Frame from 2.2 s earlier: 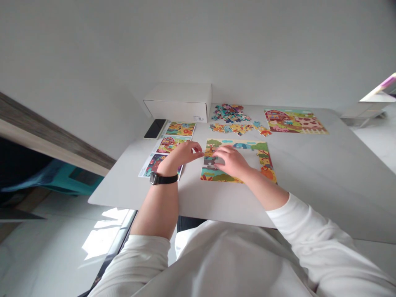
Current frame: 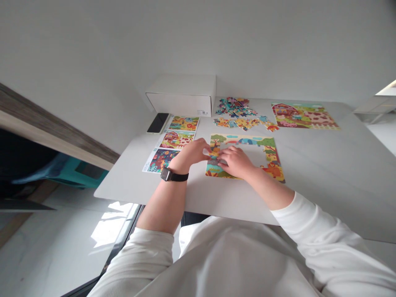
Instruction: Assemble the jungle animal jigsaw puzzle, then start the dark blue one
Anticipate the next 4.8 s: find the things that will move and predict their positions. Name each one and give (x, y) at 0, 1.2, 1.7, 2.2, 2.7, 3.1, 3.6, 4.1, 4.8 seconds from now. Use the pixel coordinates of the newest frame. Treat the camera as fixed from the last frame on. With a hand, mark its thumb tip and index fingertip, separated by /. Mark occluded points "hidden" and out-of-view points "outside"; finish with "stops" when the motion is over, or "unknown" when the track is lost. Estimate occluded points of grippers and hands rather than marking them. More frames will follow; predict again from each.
left hand: (209, 158)/(210, 153) (211, 156)/(214, 151) (212, 157)/(215, 151) (210, 156)/(214, 145) (214, 157)/(217, 140) (214, 166)/(217, 143) (215, 168)/(219, 143) (216, 166)/(219, 144) (215, 141)/(215, 137)
right hand: (219, 164)/(217, 161) (219, 168)/(216, 160) (219, 167)/(216, 159) (220, 171)/(216, 161) (276, 149)/(272, 144) (270, 168)/(264, 149) (270, 170)/(264, 149) (270, 170)/(264, 151) (288, 151)/(286, 148)

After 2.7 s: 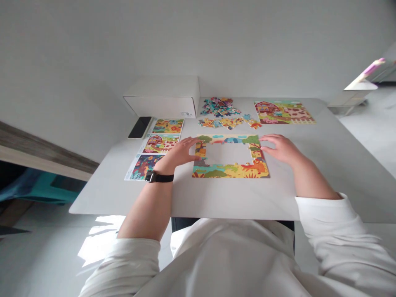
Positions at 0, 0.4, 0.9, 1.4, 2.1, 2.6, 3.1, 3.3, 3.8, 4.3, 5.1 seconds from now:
left hand: (201, 158)/(202, 141) (201, 168)/(203, 144) (203, 169)/(205, 144) (204, 167)/(205, 145) (199, 142)/(199, 138) (202, 141)/(202, 141) stops
right hand: (260, 146)/(256, 141) (255, 164)/(249, 147) (256, 166)/(249, 147) (256, 166)/(249, 148) (272, 147)/(270, 144) (270, 132)/(268, 129) (253, 125)/(254, 118) (252, 127)/(254, 119) (252, 129)/(250, 120) (252, 130)/(254, 120) (251, 131)/(254, 127)

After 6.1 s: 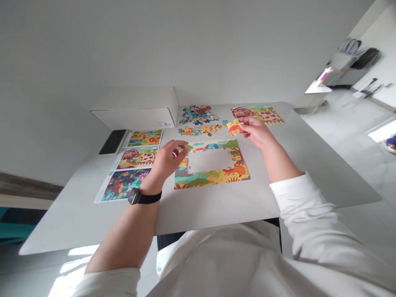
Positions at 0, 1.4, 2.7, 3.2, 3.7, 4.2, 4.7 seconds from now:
orange lion puzzle piece: (235, 128) (220, 154) (225, 159) (228, 164) stops
left hand: (187, 150)/(188, 146) (215, 162)/(215, 149) (220, 166)/(219, 154) (221, 170)/(224, 160) (223, 172)/(226, 168) stops
right hand: (236, 126)/(239, 122) (228, 161)/(223, 144) (233, 163)/(228, 158) (235, 167)/(231, 163) (235, 166)/(230, 163) (236, 164)/(231, 163) (241, 160)/(233, 163)

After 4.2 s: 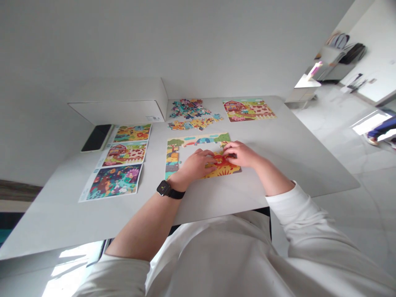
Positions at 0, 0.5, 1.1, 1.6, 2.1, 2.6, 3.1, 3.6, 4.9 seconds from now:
left hand: (214, 167)/(217, 164) (214, 167)/(217, 164) (215, 168)/(218, 165) (190, 141)/(192, 143) (167, 149)/(169, 148) (172, 149)/(173, 150) stops
right hand: (228, 158)/(223, 157) (233, 154)/(224, 157) (232, 155)/(224, 159) (230, 155)/(225, 158) (235, 146)/(236, 144) (239, 133)/(239, 132) (223, 122)/(222, 120) (210, 123)/(207, 119) (221, 125)/(223, 118)

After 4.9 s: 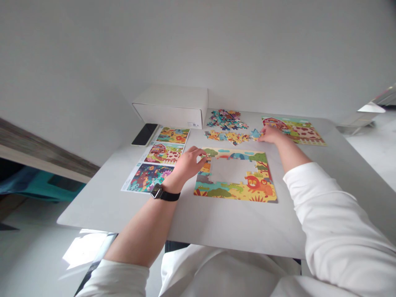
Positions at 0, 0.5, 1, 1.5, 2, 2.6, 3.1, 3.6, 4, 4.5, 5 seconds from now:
blue elephant puzzle piece: (256, 134) (263, 141) (248, 162) (233, 163) (230, 165) (230, 165) (230, 165) (233, 167) (236, 168) (238, 167) (243, 164)
left hand: (205, 157)/(206, 157) (209, 159)/(210, 157) (241, 166)/(235, 164) (227, 159)/(224, 159) (224, 160)/(225, 160) (224, 160)/(225, 160) (225, 160)/(225, 160) (228, 162)/(227, 161) (231, 164)/(229, 163) (229, 162)/(229, 160) (227, 161)/(226, 158)
right hand: (257, 141)/(260, 134) (266, 140)/(269, 131) (254, 163)/(254, 153) (243, 171)/(244, 163) (252, 162)/(254, 154) (246, 166)/(247, 159) (253, 161)/(254, 153) (244, 173)/(244, 160) (243, 177)/(240, 169) (247, 174)/(244, 167) (250, 169)/(248, 163)

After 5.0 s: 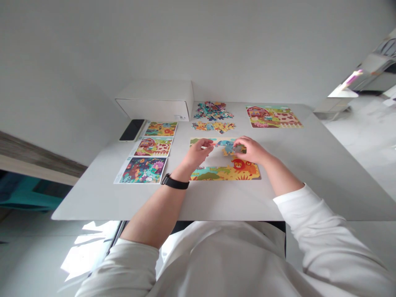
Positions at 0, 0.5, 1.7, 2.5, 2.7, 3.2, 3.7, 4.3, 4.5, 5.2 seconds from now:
left hand: (213, 147)/(213, 145) (215, 152)/(217, 149) (217, 154)/(219, 152) (216, 153)/(219, 151) (216, 153)/(218, 150) (201, 138)/(200, 135) (186, 132)/(186, 130) (188, 132)/(187, 130) stops
right hand: (236, 154)/(234, 149) (232, 155)/(228, 151) (232, 153)/(228, 151) (241, 151)/(230, 153) (242, 149)/(232, 150) (258, 142)/(252, 141) (256, 143)/(252, 143) (241, 134)/(237, 133) (231, 132)/(226, 129) (218, 128)/(219, 123)

